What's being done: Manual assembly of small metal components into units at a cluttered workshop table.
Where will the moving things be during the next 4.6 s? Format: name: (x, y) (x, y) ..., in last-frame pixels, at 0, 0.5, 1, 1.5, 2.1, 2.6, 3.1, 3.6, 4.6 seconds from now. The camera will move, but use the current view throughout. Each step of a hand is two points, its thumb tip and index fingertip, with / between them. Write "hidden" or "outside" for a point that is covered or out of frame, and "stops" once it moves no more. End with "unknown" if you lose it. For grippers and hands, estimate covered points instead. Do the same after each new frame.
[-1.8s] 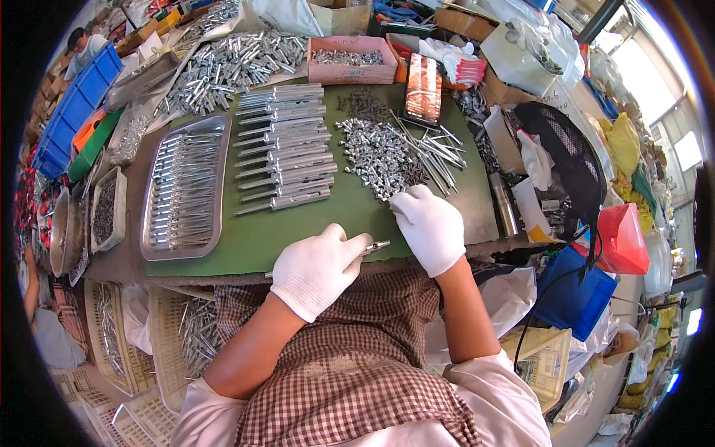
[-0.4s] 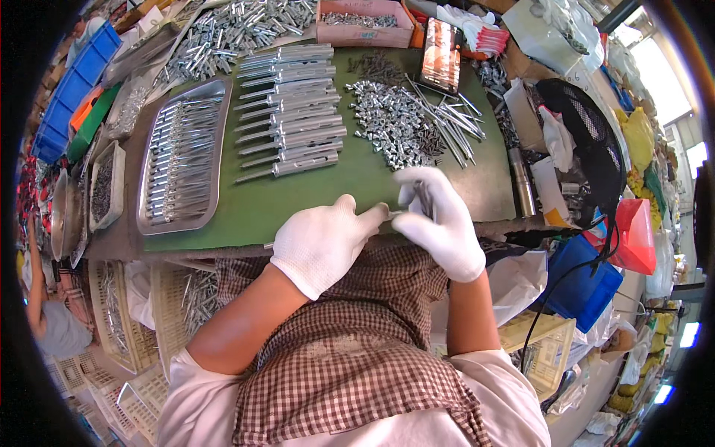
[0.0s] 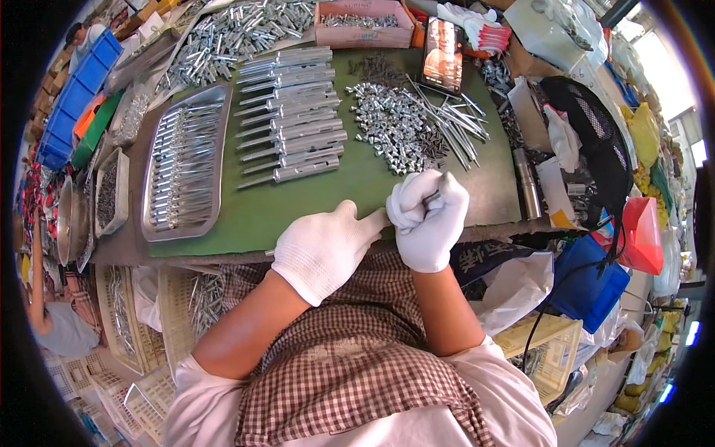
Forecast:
silver metal tube with rod: (335, 232) (333, 234) (332, 233) (242, 285) hidden hidden hidden hidden hidden
silver metal tube with rod: (290, 173) (290, 173) (290, 173) (290, 173) (291, 170) (305, 177) (323, 214) (329, 226) (332, 230)
short steel pin tool: (431, 199) (448, 197) (436, 212) (442, 191) (385, 179) (397, 181) (401, 197) (413, 192) (395, 216)
left hand: (369, 237)/(378, 218) (371, 237)/(374, 220) (369, 232)/(366, 225) (254, 287)/(245, 273) (315, 186)/(313, 167) (319, 187)/(316, 171) (341, 223)/(347, 191) (350, 229)/(363, 211) (360, 232)/(367, 217)
right hand: (448, 171)/(415, 209) (470, 176)/(428, 213) (443, 185)/(419, 228) (449, 170)/(426, 195) (370, 188)/(355, 176) (384, 183)/(370, 167) (384, 203)/(382, 204) (402, 196)/(406, 202) (387, 220)/(394, 213)

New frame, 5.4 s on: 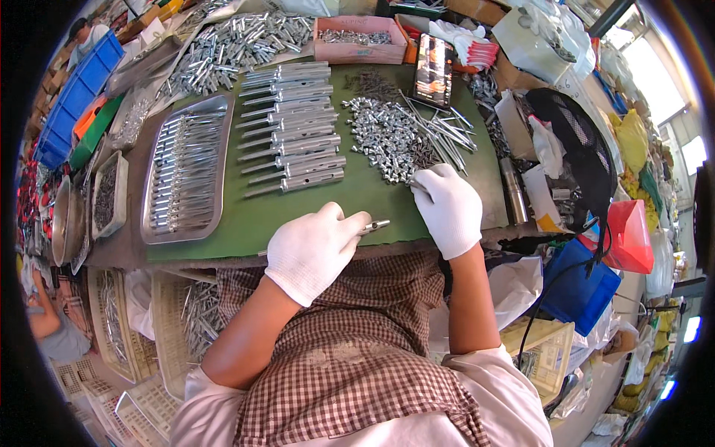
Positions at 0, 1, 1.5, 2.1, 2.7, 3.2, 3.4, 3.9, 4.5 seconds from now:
silver metal tube with rod: (328, 238) (325, 237) (324, 237) (325, 237) (331, 232) (172, 306) hidden hidden hidden
short steel pin tool: (419, 186) (387, 223) (385, 224) (422, 192) (417, 208) (437, 190) (426, 186) (410, 197) (417, 201)
left hand: (355, 236)/(360, 226) (356, 236)/(359, 226) (354, 241)/(362, 222) (355, 238)/(361, 224) (362, 233)/(355, 225) (184, 306)/(175, 302) (199, 348)/(195, 348) (302, 201)/(310, 179) (382, 150)/(394, 134)
right hand: (418, 189)/(420, 183) (380, 227)/(380, 214) (381, 230)/(381, 217) (440, 170)/(408, 186) (434, 183)/(401, 218) (458, 165)/(427, 199) (444, 161)/(416, 194) (390, 193)/(376, 174) (404, 195)/(384, 195)

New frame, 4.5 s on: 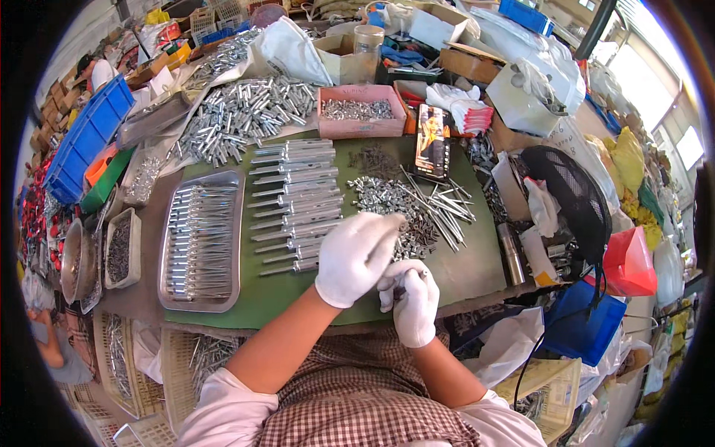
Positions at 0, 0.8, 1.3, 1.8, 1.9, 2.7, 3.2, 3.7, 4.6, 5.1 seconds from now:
short steel pin tool: (420, 276) (403, 285) (403, 288) (429, 174) (402, 147) (375, 153) (413, 170) (424, 203) (436, 185) (437, 199)
left hand: (386, 234)/(397, 218) (371, 204)/(383, 184) (365, 225)/(384, 210) (291, 127)/(295, 109) (287, 127)/(290, 107) (308, 129)/(313, 111) (394, 182)/(393, 173) (380, 166)/(385, 162) (413, 190)/(410, 187) (400, 202)/(398, 198)
right hand: (408, 271)/(389, 272) (385, 281)/(371, 280) (382, 285)/(368, 281) (413, 176)/(412, 174) (392, 153)/(393, 152) (377, 169)/(380, 166) (401, 185)/(397, 183) (410, 211)/(418, 213) (424, 195)/(421, 193) (425, 196)/(432, 191)

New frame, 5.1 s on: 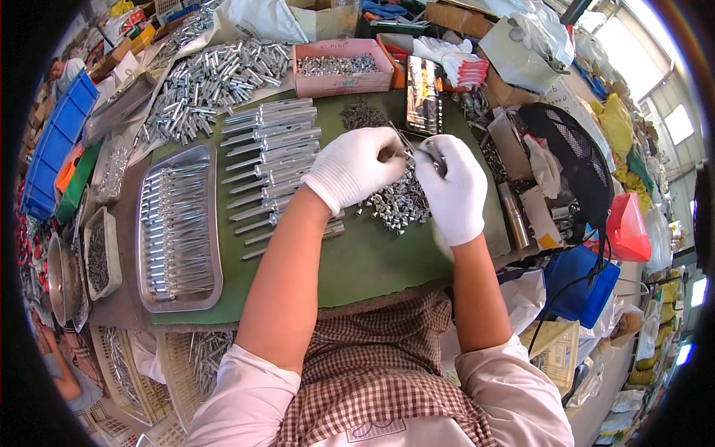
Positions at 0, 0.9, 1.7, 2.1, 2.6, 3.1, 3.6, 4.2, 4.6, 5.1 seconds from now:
short steel pin tool: (436, 159) (385, 216) (348, 157) (388, 108) (352, 109) (358, 115) (356, 118) (405, 120) (400, 128) (405, 129)
left hand: (393, 164)/(390, 159) (309, 91)/(318, 80) (294, 88)/(302, 76) (302, 89)/(311, 78) (308, 92)/(318, 83) (318, 99)/(328, 92) (321, 98)/(330, 88) (381, 138)/(381, 127) stops
right hand: (422, 155)/(429, 150) (382, 213)/(386, 208) (346, 163)/(346, 155) (384, 112)/(385, 109) (360, 120)/(361, 111) (365, 125)/(366, 117) (365, 125)/(364, 120) (392, 127)/(392, 118) (393, 131)/(387, 136) (391, 134)/(395, 136)

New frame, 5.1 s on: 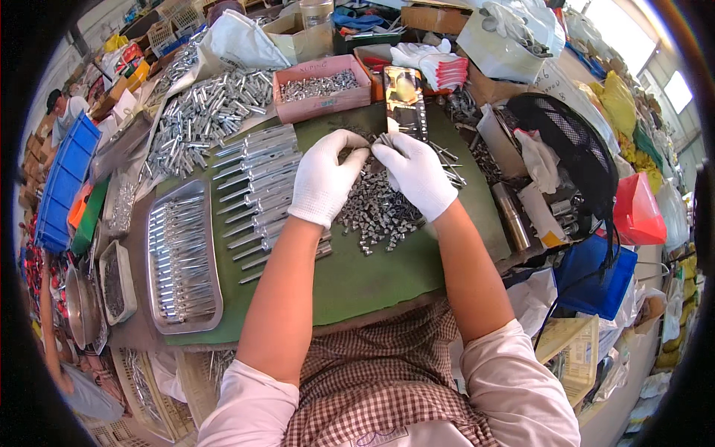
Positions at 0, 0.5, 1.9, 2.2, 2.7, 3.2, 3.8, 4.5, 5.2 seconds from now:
short steel pin tool: (388, 142) (388, 142) (385, 143) (398, 132) (384, 142) (388, 138) (383, 143) (406, 162) (384, 151)
left hand: (362, 151)/(360, 148) (363, 148)/(359, 144) (359, 153)/(352, 151) (344, 179)/(336, 174) (361, 161)/(356, 150) (362, 185)/(354, 174) (364, 160)/(360, 153) (358, 191)/(354, 186) (300, 126)/(300, 122)
right hand: (373, 149)/(379, 150) (373, 148)/(380, 142) (374, 143)/(378, 138) (384, 139)/(385, 140) (371, 149)/(370, 157) (376, 144)/(376, 155) (372, 150)/(372, 160) (397, 174)/(397, 166) (374, 157)/(377, 153)

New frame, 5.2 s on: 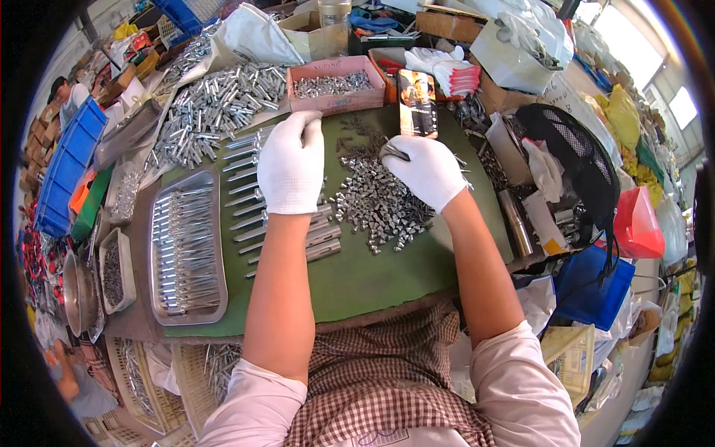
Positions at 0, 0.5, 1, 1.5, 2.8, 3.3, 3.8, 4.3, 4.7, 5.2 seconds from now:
short steel pin tool: (397, 152) (399, 141) (401, 129) (439, 187) (350, 105) (422, 155) (453, 231) (423, 264) (413, 268) (416, 246)
left hand: (316, 122)/(316, 119) (313, 116)/(314, 112) (374, 146)/(378, 132) (406, 188)/(405, 183) (291, 106)/(296, 104) (382, 165)/(390, 156) (420, 242)/(422, 232) (371, 260)/(366, 255) (384, 276)/(383, 264) (372, 240)/(366, 238)
right hand: (387, 157)/(389, 154) (350, 119)/(348, 119) (388, 138)/(390, 136) (416, 193)/(417, 184) (357, 116)/(364, 113) (394, 159)/(399, 153) (434, 236)/(431, 238) (409, 266)/(416, 260) (399, 273)/(406, 263) (409, 247)/(421, 246)

